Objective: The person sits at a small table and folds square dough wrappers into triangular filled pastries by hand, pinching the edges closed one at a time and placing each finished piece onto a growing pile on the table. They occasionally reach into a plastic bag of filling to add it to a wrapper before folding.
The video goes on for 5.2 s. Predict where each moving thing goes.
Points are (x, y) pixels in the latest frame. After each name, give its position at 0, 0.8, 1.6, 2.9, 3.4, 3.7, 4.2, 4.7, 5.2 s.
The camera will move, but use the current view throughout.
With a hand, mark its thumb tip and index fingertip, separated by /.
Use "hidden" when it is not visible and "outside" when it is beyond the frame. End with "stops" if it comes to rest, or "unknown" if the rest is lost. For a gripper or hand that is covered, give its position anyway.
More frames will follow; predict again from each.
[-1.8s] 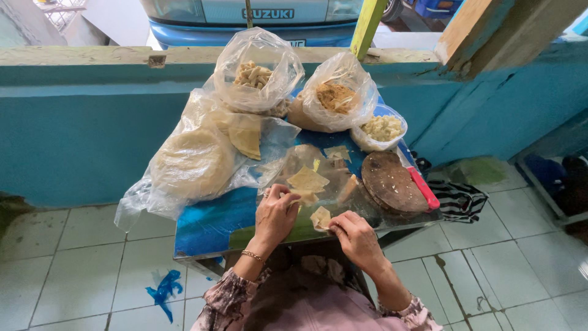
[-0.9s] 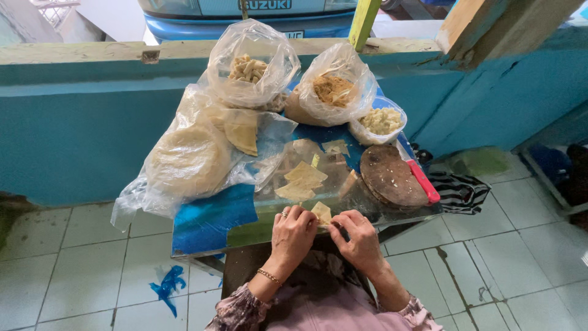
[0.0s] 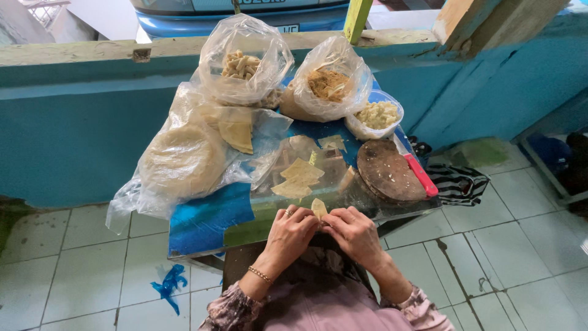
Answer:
thin dough wrapper: (319, 210) (317, 205) (318, 204) (315, 209) (313, 162) hidden hidden hidden hidden
thin dough wrapper: (290, 189) (290, 189) (290, 189) (290, 189) (290, 189) (285, 196) (289, 195) (299, 203) (301, 204)
left hand: (316, 227)/(315, 224) (314, 214)/(313, 211) (313, 210)/(310, 210) (308, 206)/(311, 198) (283, 199)/(283, 196) (289, 209)/(286, 208) (289, 207)/(291, 198) (303, 227)/(312, 213) (307, 228)/(313, 213)
right hand: (325, 229)/(325, 218) (323, 213)/(321, 207) (320, 218)/(321, 210) (320, 219)/(319, 202) (314, 172)/(311, 162) (252, 59)/(248, 46) (371, 138)/(372, 125) (346, 155)/(333, 150) (326, 196)/(318, 184)

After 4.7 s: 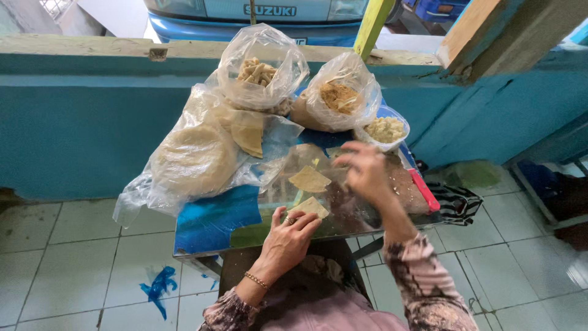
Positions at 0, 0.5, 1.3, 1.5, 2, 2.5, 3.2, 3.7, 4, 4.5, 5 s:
small white plastic spoon: hidden hidden (343, 98) (358, 99) (338, 166) (323, 203) (322, 203) (360, 112) (345, 90) hidden hidden
left hand: (308, 234)/(317, 221) (311, 236)/(318, 221) (316, 236)/(322, 219) (313, 233)/(318, 217) (304, 229)/(311, 223) (306, 221)/(313, 211) (310, 226)/(315, 214) (297, 226)/(290, 221) (296, 221)/(291, 219) (299, 221)/(294, 218) (309, 224)/(307, 218)
right hand: (352, 166)/(340, 161) (331, 205)/(324, 192) (346, 94)/(347, 97) (365, 92)/(365, 96) (351, 165)/(347, 165) (334, 203)/(331, 199) (336, 202)/(330, 197) (368, 112)/(366, 111) (345, 94)/(345, 89) (324, 211)/(328, 206) (322, 221)/(323, 207)

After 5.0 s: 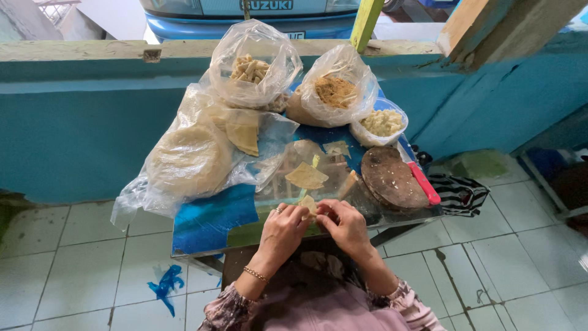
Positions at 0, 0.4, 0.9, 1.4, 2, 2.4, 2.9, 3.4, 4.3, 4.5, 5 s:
thin dough wrapper: (308, 206) (308, 203) (310, 210) (310, 211) (309, 211) (308, 214) (307, 205) (291, 127) hidden hidden hidden
left hand: (307, 221)/(305, 215) (307, 217)/(305, 215) (309, 216)/(308, 216) (310, 224)/(307, 222) (305, 209)/(303, 208) (305, 212)/(305, 214) (307, 208)/(307, 208) (297, 199)/(301, 189) stops
right hand: (320, 217)/(321, 203) (313, 220)/(311, 209) (314, 217)/(318, 212) (315, 215)/(316, 211) (312, 214)/(313, 209) (311, 220)/(314, 213) (320, 218)/(314, 200) (298, 133)/(296, 130) (377, 132)/(380, 131) (382, 139)/(380, 134) (324, 171)/(307, 158)

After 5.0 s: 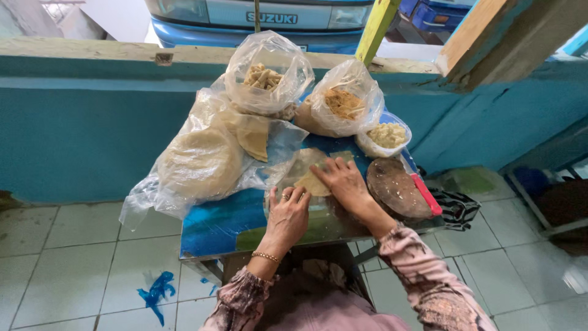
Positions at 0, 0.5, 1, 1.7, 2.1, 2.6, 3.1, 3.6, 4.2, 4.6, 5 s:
small white plastic spoon: hidden (349, 105) (357, 113) (345, 110) (351, 120) (322, 178) (326, 171) (347, 109) (353, 113) stops
left hand: (304, 207)/(308, 195) (303, 209)/(308, 196) (304, 202)/(307, 194) (296, 192)/(299, 187) (295, 188)/(299, 182) (306, 197)/(315, 183) (295, 184)/(298, 180) (298, 182)/(294, 182) (299, 183)/(298, 178) (304, 185)/(303, 184) (305, 184)/(304, 184)
right hand: (329, 180)/(313, 166) (348, 109)/(355, 109) (362, 109)/(362, 112) (352, 100)/(353, 107) (359, 117)/(361, 120) (331, 182)/(329, 177) (339, 174)/(335, 168) (348, 126)/(350, 115) (324, 191)/(328, 187) (326, 197)/(331, 190) (325, 190)/(326, 185)

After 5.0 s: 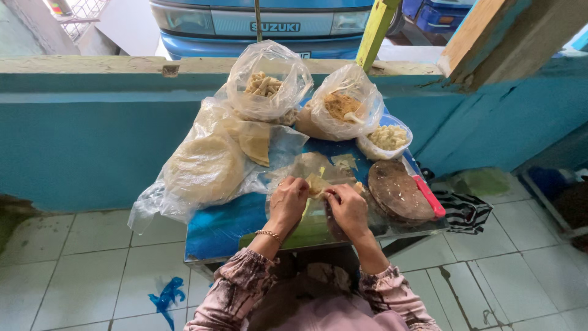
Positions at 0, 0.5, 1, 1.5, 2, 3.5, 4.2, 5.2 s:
thin dough wrapper: (318, 188) (316, 189) (315, 191) (317, 186) (317, 186) (312, 205) (311, 211) (309, 218)
left hand: (307, 188)/(306, 188) (306, 189)/(306, 187) (307, 189)/(307, 188) (313, 194)/(309, 195) (309, 189)/(306, 191) (309, 218)/(307, 216) stops
right hand: (327, 193)/(327, 189) (327, 192)/(326, 184) (320, 194)/(321, 183) (330, 193)/(324, 177) (337, 197)/(328, 190) (316, 217)/(317, 211) (314, 222)/(315, 216) (314, 221)/(315, 218)

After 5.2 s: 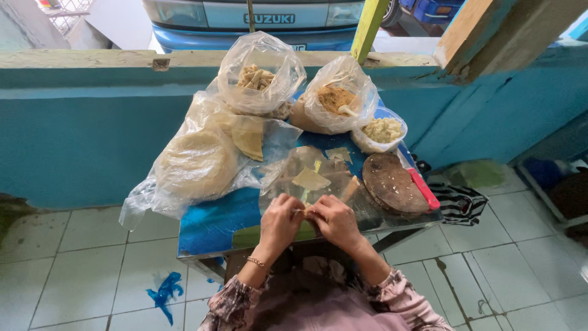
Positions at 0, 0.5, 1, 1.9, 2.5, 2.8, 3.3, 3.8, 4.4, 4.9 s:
thin dough wrapper: (304, 211) (309, 210) (309, 207) (299, 203) (282, 110) hidden hidden hidden hidden hidden
left hand: (304, 212)/(300, 209) (304, 214)/(303, 215) (305, 212)/(302, 211) (284, 196)/(288, 189) (283, 198)/(286, 193) (303, 200)/(306, 189) stops
right hand: (308, 214)/(310, 211) (309, 201)/(309, 198) (313, 189)/(313, 185) (300, 217)/(301, 193) (289, 122)/(287, 119) (348, 160)/(348, 151) (380, 150)/(373, 142) (320, 186)/(318, 166) (343, 108)/(344, 104) (350, 93)/(350, 95)

